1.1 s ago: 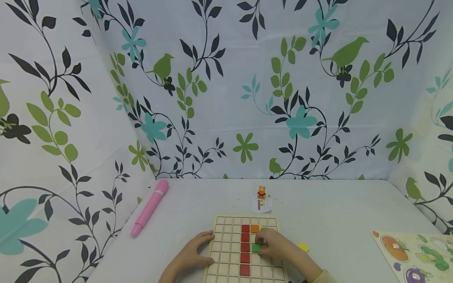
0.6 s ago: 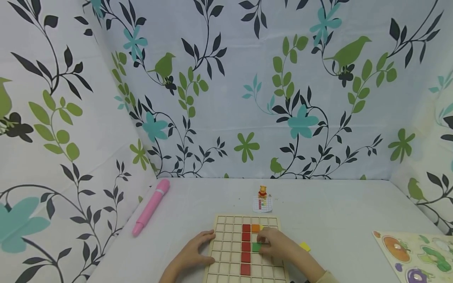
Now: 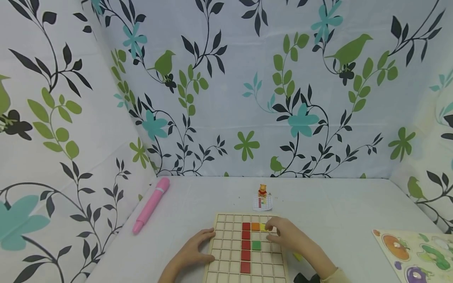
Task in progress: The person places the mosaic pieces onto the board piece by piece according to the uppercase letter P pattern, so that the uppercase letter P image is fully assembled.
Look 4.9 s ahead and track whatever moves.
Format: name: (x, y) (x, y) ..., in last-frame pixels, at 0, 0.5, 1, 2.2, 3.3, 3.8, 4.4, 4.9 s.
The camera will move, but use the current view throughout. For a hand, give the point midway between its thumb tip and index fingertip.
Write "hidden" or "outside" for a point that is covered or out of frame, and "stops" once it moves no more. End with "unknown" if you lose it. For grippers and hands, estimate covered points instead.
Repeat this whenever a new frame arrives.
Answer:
yellow quarter-circle mosaic piece: (298, 256) (298, 256) (298, 256) (291, 255) (266, 245) stops
right hand: (261, 233) (280, 235) (293, 251) (287, 256) (262, 245) (260, 245) (259, 245) (275, 235)

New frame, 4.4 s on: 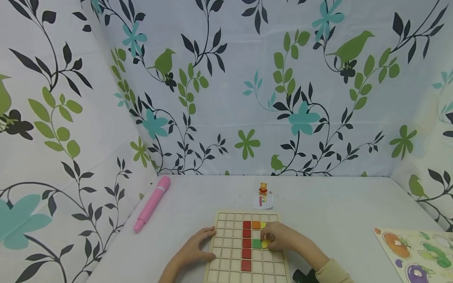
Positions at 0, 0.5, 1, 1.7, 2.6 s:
yellow square mosaic piece: (304, 244) (304, 244) (304, 244) (304, 244) (270, 231)
right hand: (260, 244) (275, 233) (297, 240) (299, 244) (264, 232)

